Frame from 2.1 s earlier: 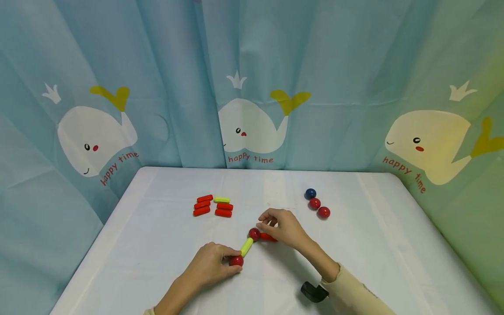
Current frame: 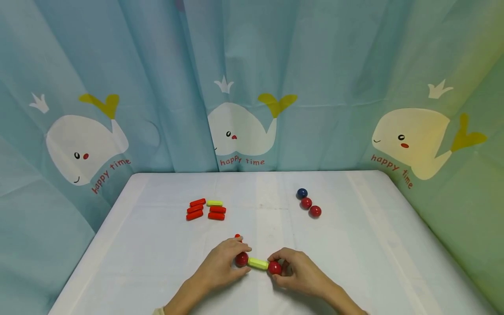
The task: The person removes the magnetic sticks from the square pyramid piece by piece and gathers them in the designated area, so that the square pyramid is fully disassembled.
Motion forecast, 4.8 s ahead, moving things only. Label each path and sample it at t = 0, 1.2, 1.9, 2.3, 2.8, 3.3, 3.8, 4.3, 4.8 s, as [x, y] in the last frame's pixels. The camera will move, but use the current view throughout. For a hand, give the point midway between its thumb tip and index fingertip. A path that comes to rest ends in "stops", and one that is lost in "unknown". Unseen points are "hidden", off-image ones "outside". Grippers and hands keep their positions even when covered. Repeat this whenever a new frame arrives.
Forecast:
red magnetic ball: [275, 269] [271, 263] [279, 250] [290, 243] [303, 217] [302, 212] [302, 211] [295, 212] [295, 212]
yellow magnetic stick: [258, 264] [255, 263] [249, 259] [251, 259] stops
right hand: [280, 272] [279, 267] [287, 253] [299, 243] [312, 219] [311, 212] [312, 212] [287, 245] [268, 262]

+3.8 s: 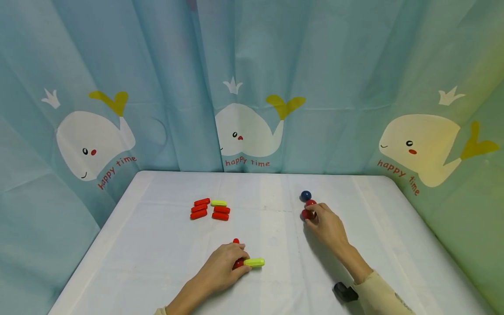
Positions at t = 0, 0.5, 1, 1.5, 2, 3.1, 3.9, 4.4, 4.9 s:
yellow magnetic stick: [254, 262] [254, 263] [255, 264] [258, 266] [259, 268] [279, 249] [230, 224] [226, 222] [226, 223]
red magnetic ball: [239, 262] [239, 263] [239, 265] [240, 266] [241, 269] [234, 268] stops
red magnetic stick: [236, 242] [236, 243] [237, 244] [238, 245] [235, 246] [226, 246] [226, 249] [226, 250] [231, 256]
left hand: [260, 265] [260, 267] [261, 268] [260, 269] [256, 272] [250, 271] stops
right hand: [316, 216] [291, 247] [272, 265] [271, 268] [273, 269] [292, 252] [244, 224] [241, 222] [256, 228]

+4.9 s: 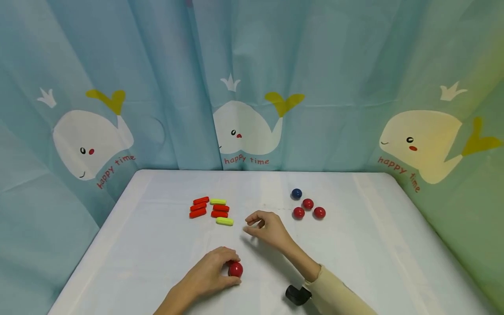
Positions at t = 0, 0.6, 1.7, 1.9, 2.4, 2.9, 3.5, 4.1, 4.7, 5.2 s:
red magnetic ball: [235, 270] [247, 268] [260, 266] [261, 265] [266, 265] [300, 243] [312, 224] stops
red magnetic stick: [230, 255] [237, 263] [242, 264] [244, 264] [248, 264] [242, 256] [241, 258] [241, 258] [213, 235] [201, 224]
left hand: [250, 272] [252, 267] [251, 266] [252, 267] [256, 268] [252, 261] [250, 262] [250, 262] [222, 238] [210, 227]
right hand: [255, 226] [262, 262] [267, 270] [269, 269] [273, 268] [308, 245] [321, 225] [321, 221] [325, 228] [325, 241]

